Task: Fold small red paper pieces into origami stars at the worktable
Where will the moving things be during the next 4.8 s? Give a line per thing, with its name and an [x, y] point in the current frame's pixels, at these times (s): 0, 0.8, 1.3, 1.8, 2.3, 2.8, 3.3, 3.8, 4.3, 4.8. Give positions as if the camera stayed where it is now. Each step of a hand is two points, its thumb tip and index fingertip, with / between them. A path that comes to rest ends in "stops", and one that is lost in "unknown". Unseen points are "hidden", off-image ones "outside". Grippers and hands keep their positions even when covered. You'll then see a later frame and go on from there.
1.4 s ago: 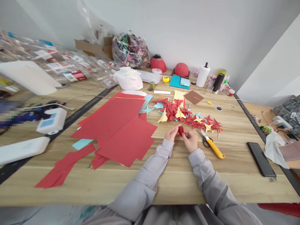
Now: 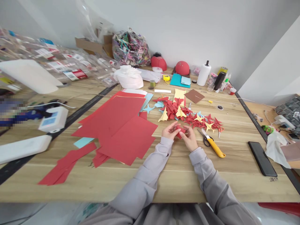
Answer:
small red paper square: [180, 133] [180, 134] [180, 135] [178, 134] [178, 136] [182, 136] [183, 134] [182, 134] [184, 132] [185, 128]
left hand: [181, 130]/[177, 122] [181, 128]/[179, 127] [181, 128]/[179, 129] [177, 125]/[179, 128] [181, 129]/[180, 129] [183, 131]/[182, 130] [184, 131]/[182, 129] [182, 130]/[181, 130] [186, 134]/[184, 131] [183, 130]/[180, 129]
right hand: [181, 133]/[183, 127] [183, 131]/[184, 131] [183, 131]/[182, 133] [183, 132]/[183, 133] [180, 134]/[181, 135] [183, 131]/[184, 130] [185, 130]/[186, 129] [184, 131]/[185, 130] [186, 129]/[187, 129] [191, 127]/[190, 126]

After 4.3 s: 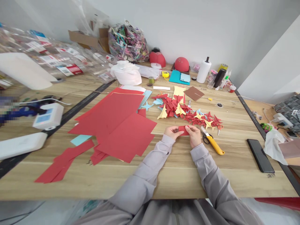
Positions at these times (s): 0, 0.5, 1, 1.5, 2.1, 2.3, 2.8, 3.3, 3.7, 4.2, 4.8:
left hand: [186, 132]/[183, 129] [182, 127]/[180, 126] [178, 128]/[179, 126] [185, 130]/[181, 128] [184, 128]/[181, 126] [182, 128]/[181, 127] [182, 128]/[182, 129] [185, 131]/[184, 129] [182, 129]/[180, 127] [181, 127]/[179, 126] [179, 125]/[178, 126]

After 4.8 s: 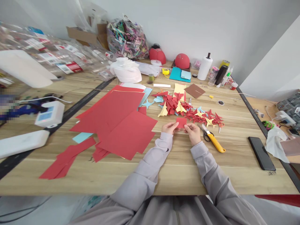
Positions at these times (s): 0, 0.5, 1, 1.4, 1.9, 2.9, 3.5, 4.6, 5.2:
small red paper square: [181, 123] [184, 124] [185, 124] [184, 125] [185, 126] [187, 132] [188, 129] [183, 123] [185, 127]
left hand: [180, 123]/[179, 123] [184, 126]/[181, 125] [185, 127]/[181, 124] [184, 126]/[183, 126] [185, 127]/[183, 127] [188, 132]/[186, 132] [187, 130]/[185, 130] [182, 124]/[180, 124] [184, 127]/[181, 128]
right hand: [184, 125]/[185, 126] [187, 123]/[187, 130] [188, 123]/[187, 125] [187, 124]/[186, 125] [188, 123]/[186, 126] [187, 125]/[188, 128] [192, 121]/[189, 125] [184, 125]/[185, 134] [188, 122]/[188, 132]

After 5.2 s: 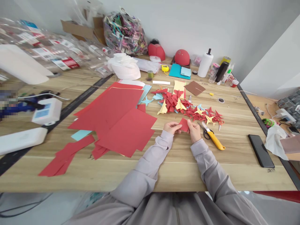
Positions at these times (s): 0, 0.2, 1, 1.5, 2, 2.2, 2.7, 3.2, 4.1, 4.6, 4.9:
left hand: [184, 125]/[181, 126] [184, 126]/[181, 126] [181, 122]/[179, 122] [176, 118]/[176, 113] [181, 123]/[181, 119] [181, 123]/[180, 119] [181, 123]/[179, 115] [182, 126]/[180, 118] [183, 133]/[183, 126] [186, 132]/[184, 131] [186, 132]/[180, 129]
right hand: [188, 120]/[187, 130] [190, 119]/[188, 129] [183, 124]/[183, 131] [184, 123]/[184, 130] [187, 121]/[184, 127] [187, 121]/[185, 127] [184, 125]/[184, 123] [187, 130]/[185, 128] [185, 135]/[186, 132] [188, 130]/[190, 129] [189, 129]/[191, 129]

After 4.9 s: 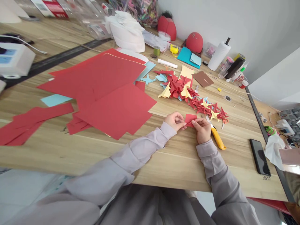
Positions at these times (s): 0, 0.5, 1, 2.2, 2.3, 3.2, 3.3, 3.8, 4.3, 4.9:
left hand: [189, 124]/[182, 120] [189, 124]/[183, 120] [191, 125]/[183, 120] [192, 127]/[188, 129] [193, 127]/[187, 129] [186, 127]/[187, 127] [186, 127]/[187, 126] [191, 127]/[189, 129] [193, 126]/[189, 129] [192, 128]/[189, 122]
right hand: [192, 121]/[195, 121] [193, 120]/[199, 120] [194, 121]/[199, 117] [193, 122]/[197, 120] [193, 121]/[197, 119] [195, 121]/[198, 118] [194, 121]/[198, 118] [191, 123]/[195, 120] [187, 125]/[192, 128] [188, 124]/[192, 130]

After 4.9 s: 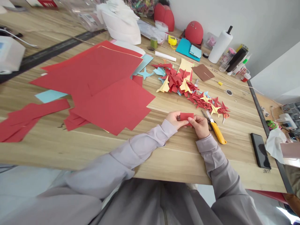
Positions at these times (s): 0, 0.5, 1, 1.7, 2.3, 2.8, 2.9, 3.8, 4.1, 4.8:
right hand: [188, 118]/[192, 125] [191, 116]/[191, 123] [189, 118]/[191, 124] [193, 114]/[194, 123] [194, 114]/[196, 122] [194, 114]/[195, 122] [194, 114]/[195, 122] [195, 114]/[191, 121] [190, 117]/[192, 123] [188, 118]/[187, 122]

